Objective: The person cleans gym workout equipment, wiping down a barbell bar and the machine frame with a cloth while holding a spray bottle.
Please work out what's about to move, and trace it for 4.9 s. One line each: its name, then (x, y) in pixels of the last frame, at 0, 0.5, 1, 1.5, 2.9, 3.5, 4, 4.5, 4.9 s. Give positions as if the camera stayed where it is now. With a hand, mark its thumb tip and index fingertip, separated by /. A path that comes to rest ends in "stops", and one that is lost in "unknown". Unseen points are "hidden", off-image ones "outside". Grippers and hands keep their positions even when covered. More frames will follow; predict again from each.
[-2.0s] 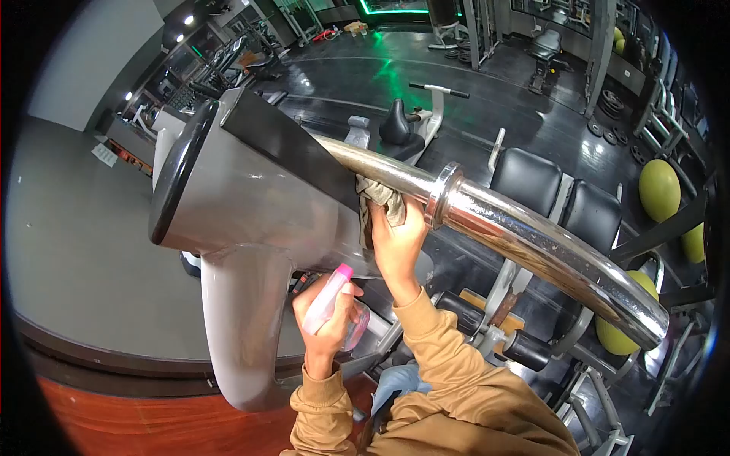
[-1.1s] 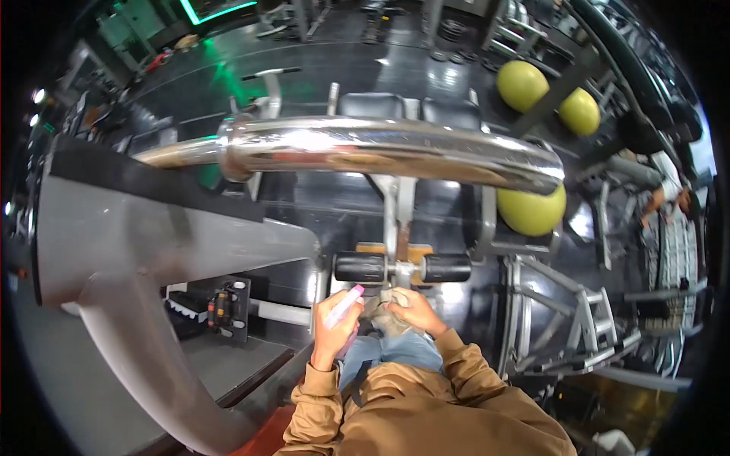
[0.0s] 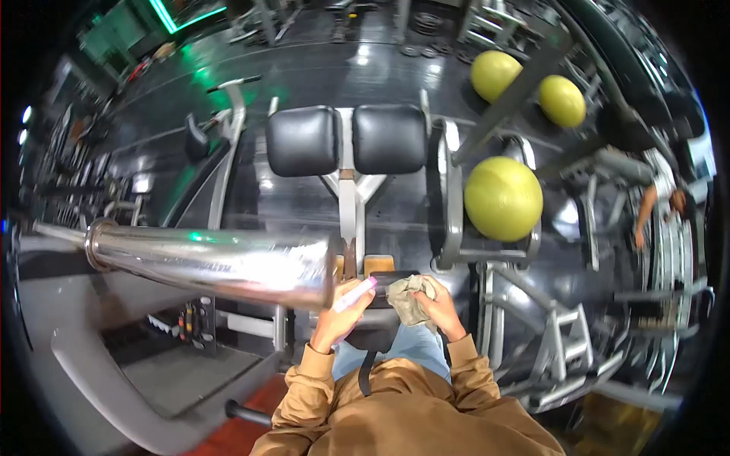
spray bottle with pink nozzle: (352, 301) (365, 297) (428, 383) (374, 408) (373, 367) (346, 361) (342, 362) (344, 362) (347, 356)
beige cleaning cloth: (408, 299) (403, 235) (427, 241) (310, 170) (280, 283) (200, 239) (192, 220) (240, 208) (345, 231)
left hand: (373, 292)/(370, 298) (375, 270)/(377, 275) (429, 359)/(428, 355) (337, 345)/(361, 347) (345, 310)/(331, 334) (322, 307)/(293, 327) stops
right hand: (412, 294)/(411, 282) (405, 226)/(387, 217) (433, 227)/(376, 221) (307, 162)/(263, 172) (295, 260)/(264, 311) (213, 230)/(167, 242) (194, 227)/(171, 222) (250, 223)/(223, 218) (348, 246)/(325, 220)

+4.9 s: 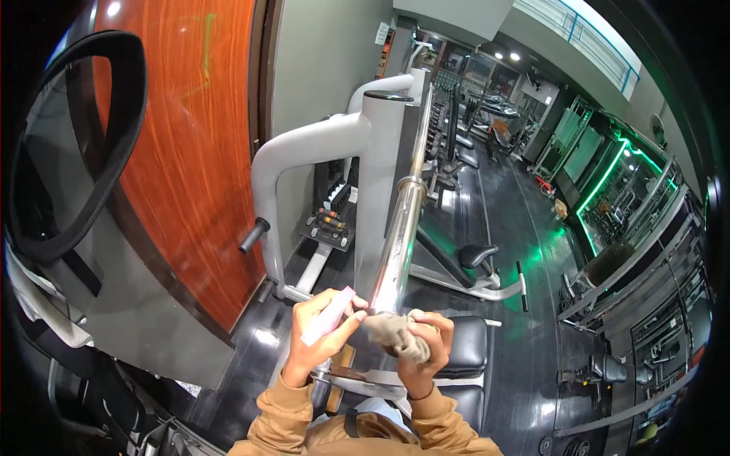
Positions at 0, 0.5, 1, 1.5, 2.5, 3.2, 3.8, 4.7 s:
spray bottle with pink nozzle: (328, 318) (324, 328) (297, 327) (294, 332) (279, 323) (328, 291) (340, 297) (334, 304)
beige cleaning cloth: (397, 335) (384, 347) (380, 335) (379, 266) (363, 290) (418, 223) (417, 234) (432, 268)
left hand: (362, 316)/(358, 295) (349, 325)/(351, 310) (323, 318)/(327, 313) (318, 324)/(320, 322) (302, 314)/(307, 317) (366, 332)/(354, 273) (386, 326)/(363, 294) (383, 328)/(350, 300)
right hand: (388, 337)/(406, 324) (377, 350)/(383, 340) (381, 349)/(369, 326) (392, 266)/(381, 248) (380, 288)/(372, 273) (423, 235)/(416, 213) (410, 237)/(413, 228) (426, 268)/(437, 240)

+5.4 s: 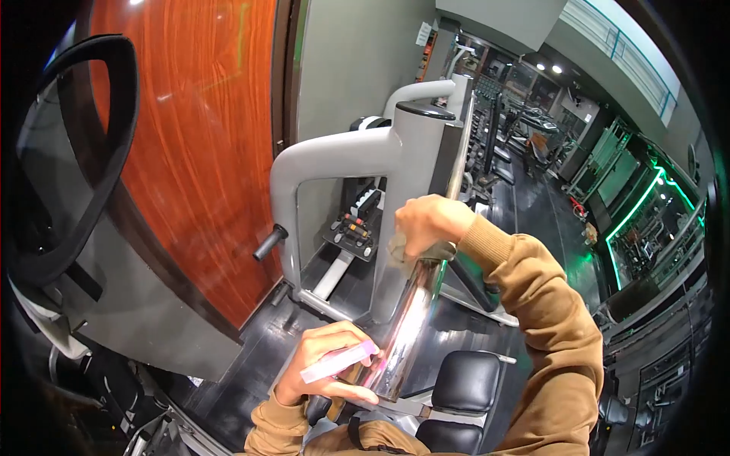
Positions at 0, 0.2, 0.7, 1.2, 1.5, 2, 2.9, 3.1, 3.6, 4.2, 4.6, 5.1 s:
spray bottle with pink nozzle: (338, 365) (340, 357) (354, 314) (370, 297) (381, 288) (389, 281) (386, 260) (402, 235) (410, 219) (402, 254) (410, 258) (395, 264)
beige cleaning cloth: (400, 249) (373, 306) (400, 264) (436, 258) (440, 297) (426, 294) (424, 290) (457, 284) (467, 230) (451, 243) (460, 249) (452, 235)
left hand: (380, 400)/(364, 363) (375, 402)/(365, 358) (389, 326)/(379, 313) (406, 314)/(395, 299) (417, 305)/(404, 291) (421, 296)/(401, 285) (413, 249)/(408, 244) (433, 231)/(427, 227) (442, 225)/(433, 224) (432, 279)/(417, 254) (443, 279)/(417, 262) (430, 274)/(409, 268)
right hand: (411, 261)/(412, 243) (386, 322)/(383, 301) (412, 274)/(400, 259) (444, 266)/(434, 245) (442, 294)/(441, 277) (424, 298)/(433, 284) (424, 283)/(421, 270) (461, 274)/(460, 261) (466, 228)/(469, 212) (449, 243)/(455, 226) (459, 248)/(466, 231) (451, 235)/(454, 218)

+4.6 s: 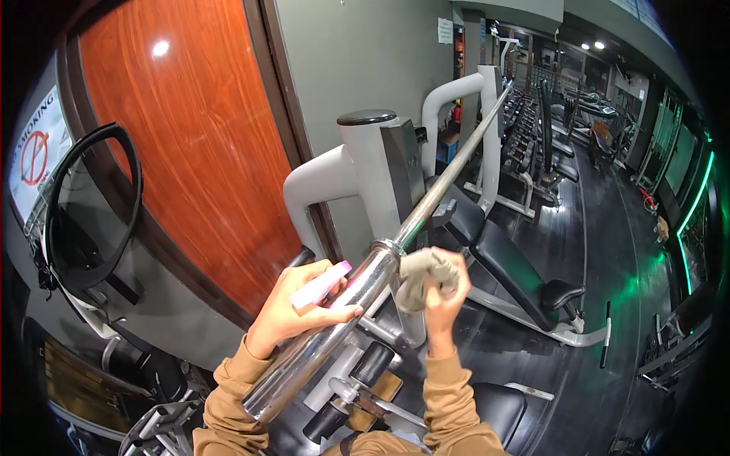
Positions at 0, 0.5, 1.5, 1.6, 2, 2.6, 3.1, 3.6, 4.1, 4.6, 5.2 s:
spray bottle with pink nozzle: (319, 288) (309, 293) (317, 298) (316, 298) (311, 298) (310, 300) (308, 300) (305, 300) (303, 300) (314, 381) (393, 451)
beige cleaning cloth: (424, 276) (407, 259) (413, 258) (373, 237) (376, 241) (388, 248) (403, 257) (409, 257) (422, 271) (377, 369) outside
left hand: (359, 316)/(338, 293) (347, 307)/(332, 298) (348, 316)/(332, 300) (348, 316)/(331, 301) (345, 310)/(330, 297) (346, 320)/(338, 289) (344, 320)/(339, 289) (344, 318)/(341, 291) (342, 314)/(330, 301) (320, 338)/(325, 329) outside
right hand: (424, 274)/(432, 253) (408, 259)/(407, 239) (419, 256)/(415, 234) (378, 238)/(371, 217) (377, 251)/(375, 231) (398, 250)/(391, 224) (404, 258)/(406, 235) (406, 261)/(416, 241) (411, 273)/(423, 262) (382, 363)/(385, 352) outside

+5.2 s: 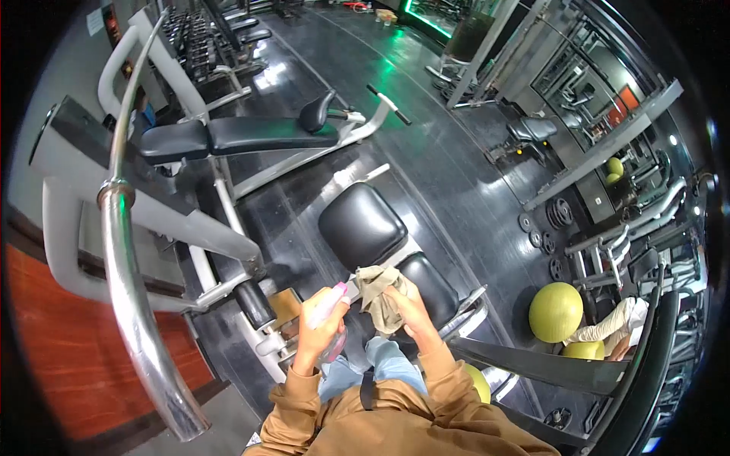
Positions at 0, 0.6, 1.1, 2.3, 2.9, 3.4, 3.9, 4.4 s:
spray bottle with pink nozzle: (328, 319) (371, 273) (383, 267) (421, 212) (425, 199) (466, 184) (456, 114) (378, 78)
beige cleaning cloth: (382, 295) (427, 230) (400, 200) (418, 152) (410, 148) (450, 131) (441, 88) (367, 50)
left hand: (346, 300)/(346, 302) (377, 251)/(375, 249) (381, 241)/(380, 242) (411, 185)/(410, 191) (410, 175)/(407, 179) (454, 174)/(443, 170) (442, 99)/(438, 99) (364, 66)/(352, 66)
right hand: (383, 287)/(374, 272) (426, 224)/(419, 214) (397, 202)/(385, 183) (412, 146)/(400, 138) (404, 140)/(389, 136) (444, 122)/(433, 125) (443, 88)/(427, 82) (368, 48)/(352, 45)

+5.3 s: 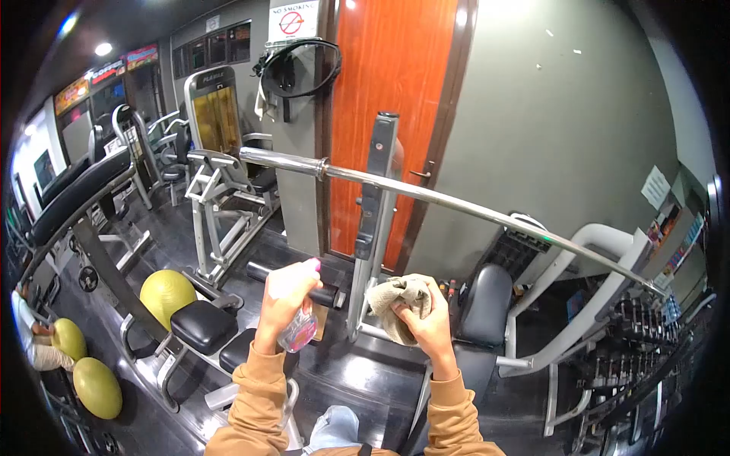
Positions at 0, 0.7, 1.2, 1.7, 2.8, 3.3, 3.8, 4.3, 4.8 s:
spray bottle with pink nozzle: (298, 308) (308, 181) (290, 168) (300, 173) (303, 173) (305, 180) (301, 180) (303, 173) (302, 173)
beige cleaning cloth: (397, 306) (371, 169) (335, 179) (349, 178) (356, 181) (345, 178) (342, 188) (352, 177) (349, 176)
left hand: (313, 277)/(319, 270) (327, 174)/(324, 181) (305, 159)/(309, 158) (316, 169)/(321, 166) (315, 170)/(318, 166) (315, 177)/(314, 173) (310, 178)/(311, 173) (313, 170)/(320, 168) (313, 171)/(317, 170)
right hand: (393, 305)/(404, 282) (374, 172)/(374, 151) (346, 181)/(332, 169) (363, 180)/(349, 166) (369, 180)/(358, 171) (350, 183)/(346, 171) (350, 191)/(343, 176) (362, 171)/(361, 166) (357, 171)/(355, 170)

